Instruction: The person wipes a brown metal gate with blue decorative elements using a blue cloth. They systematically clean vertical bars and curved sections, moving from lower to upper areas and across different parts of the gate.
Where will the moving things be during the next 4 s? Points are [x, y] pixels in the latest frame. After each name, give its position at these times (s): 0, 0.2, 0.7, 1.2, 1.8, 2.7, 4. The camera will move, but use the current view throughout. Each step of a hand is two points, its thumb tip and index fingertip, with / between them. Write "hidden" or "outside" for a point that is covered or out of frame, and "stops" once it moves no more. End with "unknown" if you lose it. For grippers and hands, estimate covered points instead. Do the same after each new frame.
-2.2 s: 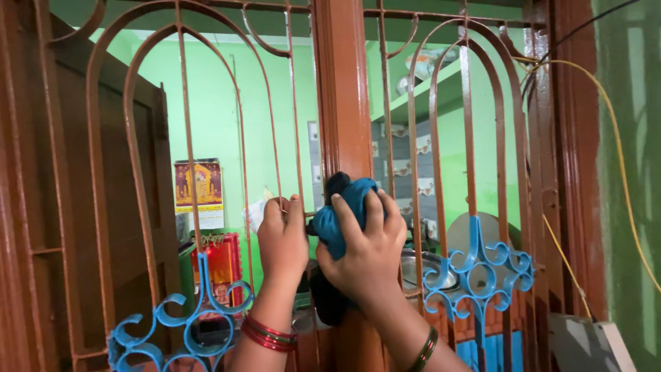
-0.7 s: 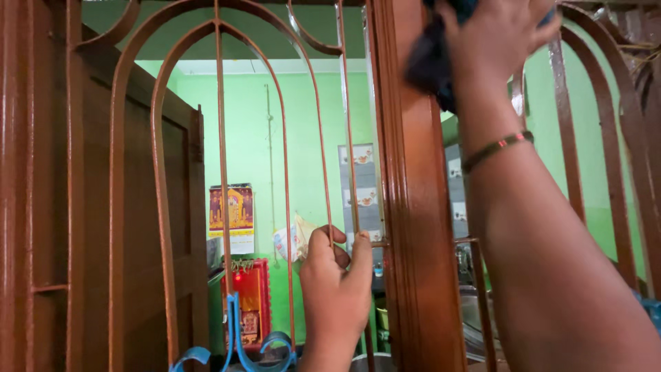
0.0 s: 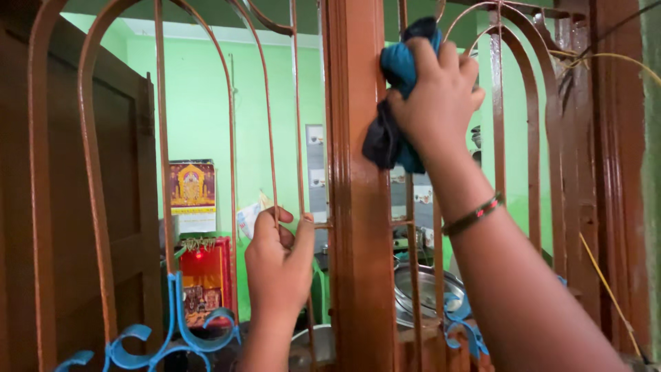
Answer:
blue and black cloth: [401, 98] [400, 144] [414, 306] [470, 77] [447, 88] [466, 328] [482, 96]
left hand: [308, 219]/[291, 225] [304, 220]/[287, 227] [303, 222]/[286, 228] [296, 213]/[278, 217] [296, 215]/[280, 218] [304, 217]/[284, 222] [307, 222]/[285, 226]
right hand: [394, 96]/[410, 45] [395, 145]/[407, 100] [403, 293]/[416, 247] [446, 98]/[484, 22] [436, 51]/[457, 41] [456, 325]/[458, 287] [493, 72]/[529, 36]

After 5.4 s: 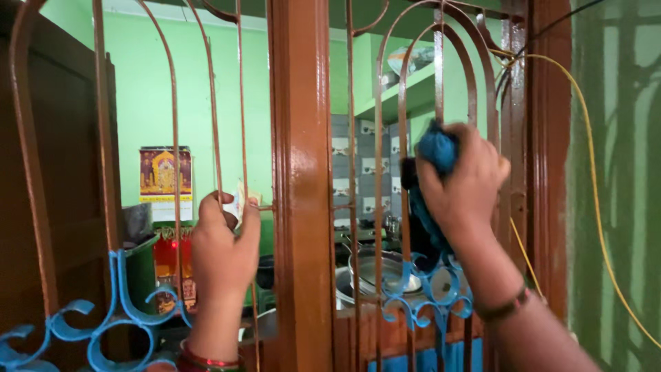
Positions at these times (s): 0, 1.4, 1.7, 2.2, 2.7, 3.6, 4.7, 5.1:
blue and black cloth: [429, 186] [455, 258] [452, 339] outside [403, 262] outside [424, 358] [430, 360]
left hand: [253, 204]/[230, 204] [254, 208]/[231, 208] [259, 208]/[236, 208] [270, 209]/[239, 199] [274, 237]/[231, 207] [299, 276]/[252, 251] [292, 299]/[253, 280] [291, 298]/[254, 282]
right hand: [428, 157]/[451, 131] [466, 236]/[475, 218] [470, 359]/[479, 333] outside/[459, 355] [372, 274]/[396, 236] outside [388, 340]/[418, 313] [393, 337]/[408, 304]

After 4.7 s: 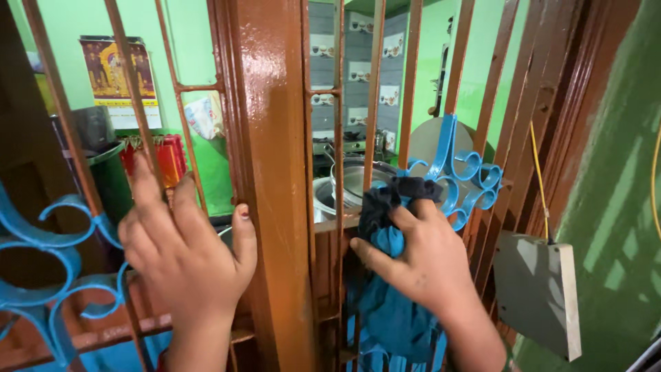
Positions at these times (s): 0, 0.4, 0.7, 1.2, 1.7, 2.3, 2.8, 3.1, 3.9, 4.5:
blue and black cloth: [395, 263] [401, 266] [403, 275] [431, 271] [432, 260] [475, 255] [476, 254] [439, 290] [405, 309] [375, 310]
left hand: [236, 203]/[180, 181] [235, 203]/[182, 183] [237, 205]/[183, 186] [236, 206]/[183, 183] [233, 213]/[182, 186] [234, 220]/[184, 192] [291, 258]/[206, 228] [312, 272]/[238, 246] [313, 271]/[245, 248] [313, 272]/[244, 253]
right hand: [357, 246]/[393, 217] [362, 243]/[383, 208] [376, 265]/[384, 237] [404, 225]/[423, 197] [421, 231]/[418, 213] [457, 217]/[481, 183] [453, 213]/[473, 174] [419, 260]/[442, 213] [393, 273]/[413, 230] [361, 286]/[382, 233]

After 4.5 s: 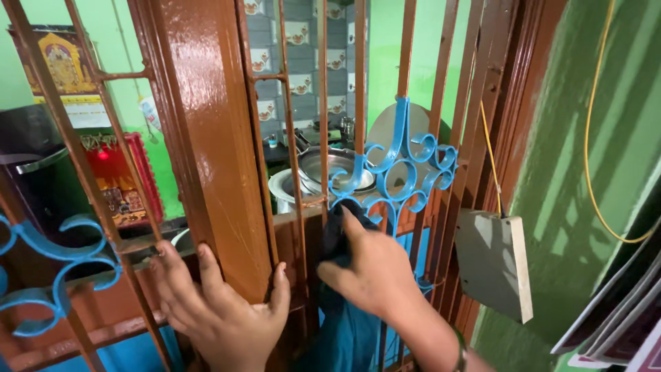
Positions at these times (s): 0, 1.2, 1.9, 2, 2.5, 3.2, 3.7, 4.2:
blue and black cloth: [344, 295] [342, 296] [339, 338] [341, 345] [315, 289] [321, 345] [318, 342] [322, 347]
left hand: [278, 262]/[200, 247] [286, 271]/[223, 252] [284, 269]/[220, 253] [284, 270]/[220, 254] [281, 276]/[223, 254] [282, 282]/[225, 260] [288, 283]/[234, 265] [293, 289]/[237, 275]
right hand: [328, 272]/[347, 218] [333, 245]/[353, 241] [332, 314]/[346, 306] [334, 324]/[347, 315] [308, 230]/[326, 232] [315, 325]/[328, 307] [319, 319]/[334, 304] [319, 336]/[335, 318]

